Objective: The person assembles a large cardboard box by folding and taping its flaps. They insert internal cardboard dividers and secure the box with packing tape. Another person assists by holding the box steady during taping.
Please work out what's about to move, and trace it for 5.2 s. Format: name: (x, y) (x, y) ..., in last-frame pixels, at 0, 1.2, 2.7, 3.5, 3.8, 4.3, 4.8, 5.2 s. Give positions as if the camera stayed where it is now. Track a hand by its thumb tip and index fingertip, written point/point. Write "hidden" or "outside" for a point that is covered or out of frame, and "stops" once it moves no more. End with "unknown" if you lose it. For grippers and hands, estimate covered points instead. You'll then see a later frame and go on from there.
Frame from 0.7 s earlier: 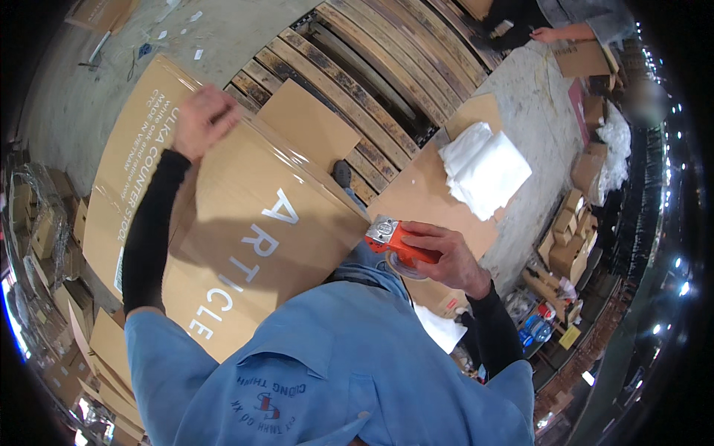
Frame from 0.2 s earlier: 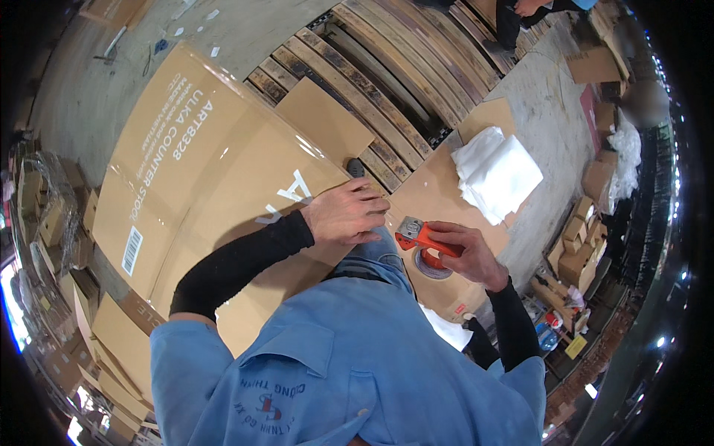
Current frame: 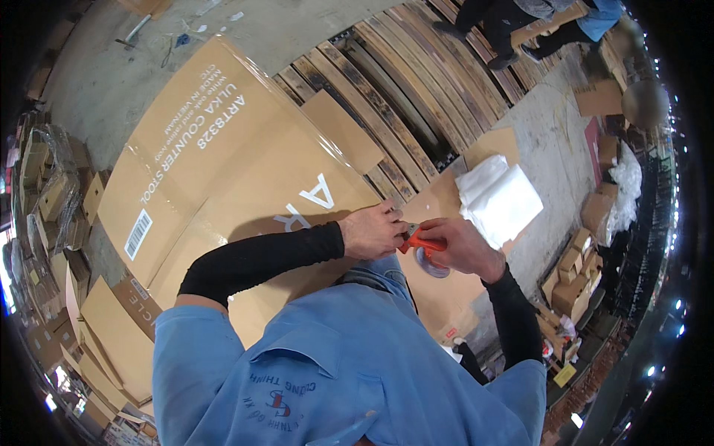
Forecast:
orange tape dispenser with clear tape roll: (427, 248) (441, 269) (140, 245) (167, 320) (192, 318) (120, 293) (156, 245) (100, 236)
left hand: (389, 249)/(389, 241) (241, 33)/(227, 41) (222, 315)/(214, 317) (219, 319)/(209, 328) (223, 305)/(205, 297) (222, 288)/(207, 279) (186, 245)/(173, 232) (161, 263)/(154, 249)
right hand: (429, 253)/(421, 239) (443, 267)/(444, 257) (137, 244)/(126, 229) (175, 332)/(176, 322) (192, 322)/(189, 315) (124, 302)/(129, 296) (151, 245)/(153, 241) (106, 242)/(105, 232)

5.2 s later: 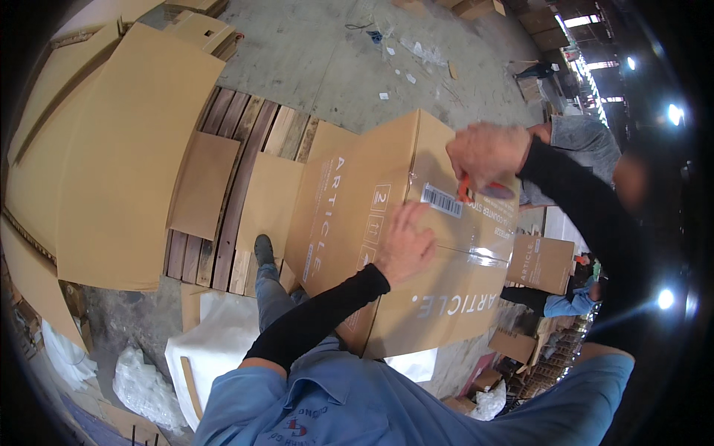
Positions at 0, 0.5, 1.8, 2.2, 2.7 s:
orange tape dispenser with clear tape roll: (482, 186) (445, 204) (408, 200) (404, 183) (407, 183)
left hand: (436, 245)/(425, 221) (432, 238)/(435, 212) (404, 121)/(400, 117) (407, 118)/(399, 111) (435, 146)/(426, 124)
right hand: (468, 188)/(461, 172) (453, 207)/(446, 197) (387, 225)/(407, 201) (388, 202)/(406, 181) (393, 205)/(406, 188)

